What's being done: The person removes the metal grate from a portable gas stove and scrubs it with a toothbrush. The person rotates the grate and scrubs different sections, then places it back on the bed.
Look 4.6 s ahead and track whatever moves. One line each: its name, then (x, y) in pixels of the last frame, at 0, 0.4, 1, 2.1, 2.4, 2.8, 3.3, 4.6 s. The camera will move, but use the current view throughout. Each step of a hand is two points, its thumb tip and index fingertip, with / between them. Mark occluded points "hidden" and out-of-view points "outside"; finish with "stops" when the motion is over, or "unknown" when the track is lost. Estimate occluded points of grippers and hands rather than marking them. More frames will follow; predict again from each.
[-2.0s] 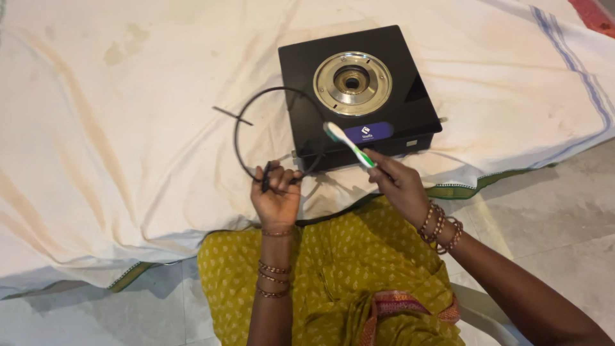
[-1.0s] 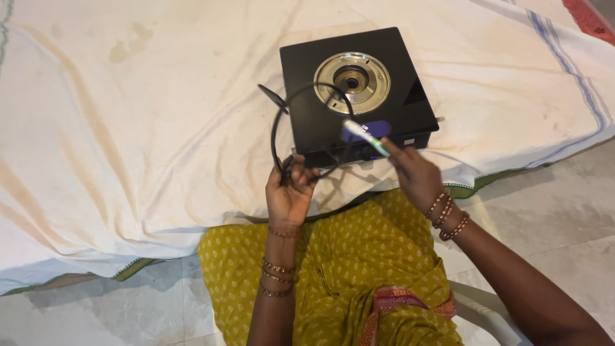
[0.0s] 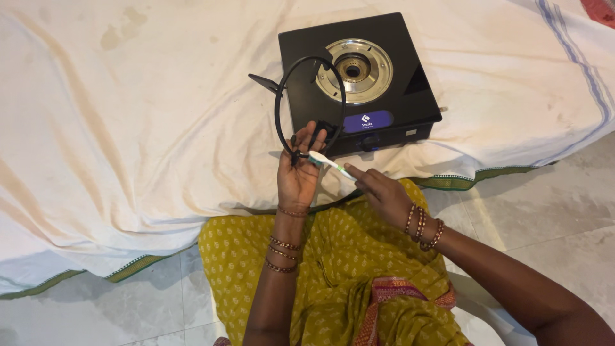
black metal stove grate: (310, 106) (308, 106) (316, 104) (309, 129) (300, 126) (305, 129) (299, 131) (247, 154)
green and white toothbrush: (336, 167) (349, 159) (344, 160) (370, 134) (350, 152) (362, 143) (333, 176) (294, 158)
left hand: (286, 143)/(305, 130) (282, 143)/(296, 135) (290, 147)/(309, 136) (285, 149)/(299, 143) (292, 145)/(304, 137) (304, 146)/(311, 137) (299, 150)/(304, 139) (256, 165)/(254, 163)
right hand: (359, 190)/(347, 167) (372, 186)/(359, 158) (372, 185)/(360, 159) (392, 164)/(383, 134) (375, 176)/(363, 151) (383, 167)/(371, 143) (363, 195)/(344, 174) (315, 178)/(300, 159)

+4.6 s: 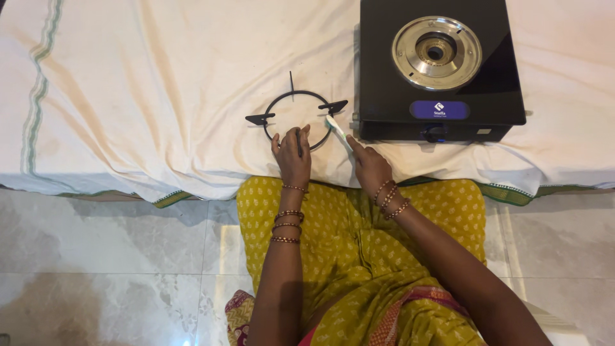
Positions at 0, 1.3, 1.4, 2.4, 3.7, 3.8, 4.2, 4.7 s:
green and white toothbrush: (341, 135) (337, 143) (338, 141) (349, 145) (349, 135) stops
left hand: (304, 133)/(301, 131) (364, 259)/(397, 231) (372, 282)/(402, 263) (334, 142)/(334, 131) outside outside unknown

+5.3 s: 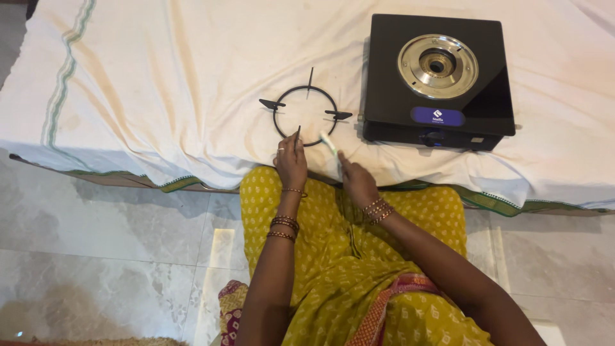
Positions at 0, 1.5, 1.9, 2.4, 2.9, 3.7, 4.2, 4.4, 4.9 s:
black metal stove grate: (306, 115) (311, 107) (313, 106) (311, 108) (312, 107) (305, 116) (297, 104) (320, 113) (338, 135)
green and white toothbrush: (332, 150) (322, 163) (324, 159) (348, 129) (333, 144) (320, 160) (344, 151) (337, 147) (337, 167)
left hand: (301, 141)/(296, 133) (303, 139)/(310, 124) (309, 140)/(311, 124) (311, 142)/(310, 125) (312, 142)/(311, 124) (287, 138)/(280, 127) (306, 110)/(305, 90) (310, 113)/(316, 96) (312, 128)/(324, 119)
right hand: (342, 171)/(337, 152) (325, 180)/(325, 164) (326, 176)/(326, 159) (359, 152)/(352, 132) (343, 162)/(340, 142) (332, 174)/(326, 159) (352, 175)/(351, 154) (348, 177)/(347, 154) (344, 185)/(341, 161)

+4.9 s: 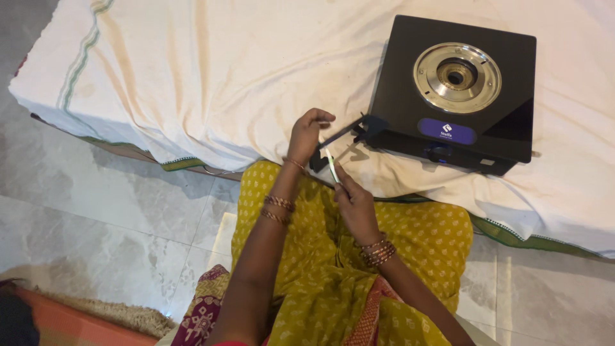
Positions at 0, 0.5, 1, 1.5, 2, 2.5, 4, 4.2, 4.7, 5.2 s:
black metal stove grate: (340, 135) (359, 138) (331, 119) (327, 106) (334, 114) (338, 117) (344, 119) (345, 119) (344, 125) (344, 125)
green and white toothbrush: (332, 168) (327, 164) (322, 160) (327, 157) (321, 159) (325, 158) (372, 125) (365, 127) (364, 130) (370, 130)
left hand: (314, 124)/(328, 116) (368, 143)/(361, 133) (330, 98)/(325, 103) (329, 80)/(333, 87) (340, 93)/(346, 100) (345, 99)/(351, 106) (355, 116)/(355, 110) (360, 124)/(360, 114) (347, 132)/(345, 121) (342, 131)/(342, 122)
right hand: (336, 187)/(337, 162) (335, 183)/(334, 171) (331, 187)/(333, 162) (333, 187)/(334, 162) (333, 190)/(333, 164) (335, 189)/(334, 162) (373, 159)/(378, 134) (366, 160)/(372, 136) (364, 164)/(371, 137) (370, 161)/(378, 135)

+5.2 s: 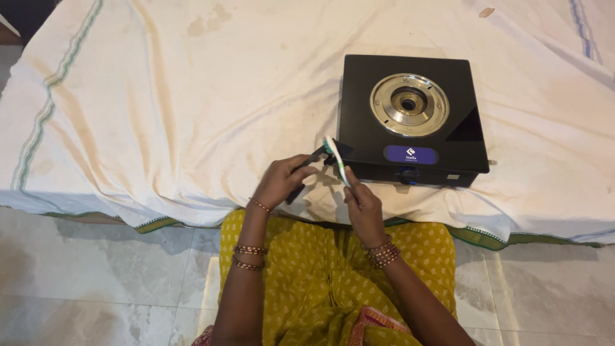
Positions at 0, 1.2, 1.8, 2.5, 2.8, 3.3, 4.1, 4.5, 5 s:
black metal stove grate: (315, 163) (291, 170) (302, 164) (305, 166) (304, 167) (306, 166) (303, 166) (303, 166) (297, 165)
green and white toothbrush: (340, 163) (316, 180) (335, 172) (334, 169) (325, 173) (320, 176) (323, 175) (328, 173) (313, 194)
left hand: (314, 170)/(313, 160) (279, 167)/(271, 151) (301, 139)/(297, 150) (301, 148)/(295, 163) (301, 148)/(294, 163) (300, 147)/(295, 162) (299, 147)/(293, 163) (299, 148)/(293, 163) (289, 142)/(288, 160)
right hand: (345, 192)/(347, 167) (326, 207)/(323, 182) (333, 203)/(338, 179) (334, 196)/(338, 174) (330, 200)/(334, 177) (327, 202)/(329, 179) (327, 202)/(330, 179) (328, 199)/(331, 176) (320, 211)/(316, 188)

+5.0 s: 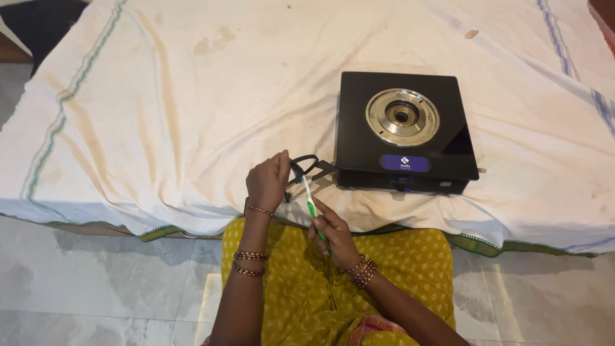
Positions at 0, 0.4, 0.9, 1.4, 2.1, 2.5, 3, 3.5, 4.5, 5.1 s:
green and white toothbrush: (310, 203) (312, 202) (313, 201) (312, 196) (337, 160) (313, 173) (325, 163) (328, 161) (327, 164) (312, 191)
left hand: (287, 153)/(286, 170) (288, 152)/(287, 168) (285, 150)/(284, 166) (280, 150)/(281, 165) (291, 155)/(295, 170) (257, 161)/(271, 171) (270, 153)/(290, 174) (271, 150)/(287, 173) (290, 155)/(282, 156) (289, 155)/(282, 156)
right hand: (317, 218)/(313, 197) (316, 220)/(314, 196) (317, 224)/(319, 201) (318, 220)/(320, 196) (344, 188)/(344, 163) (328, 197)/(322, 171) (331, 191)/(329, 166) (336, 188)/(332, 162) (344, 191)/(331, 170) (333, 204)/(321, 187)

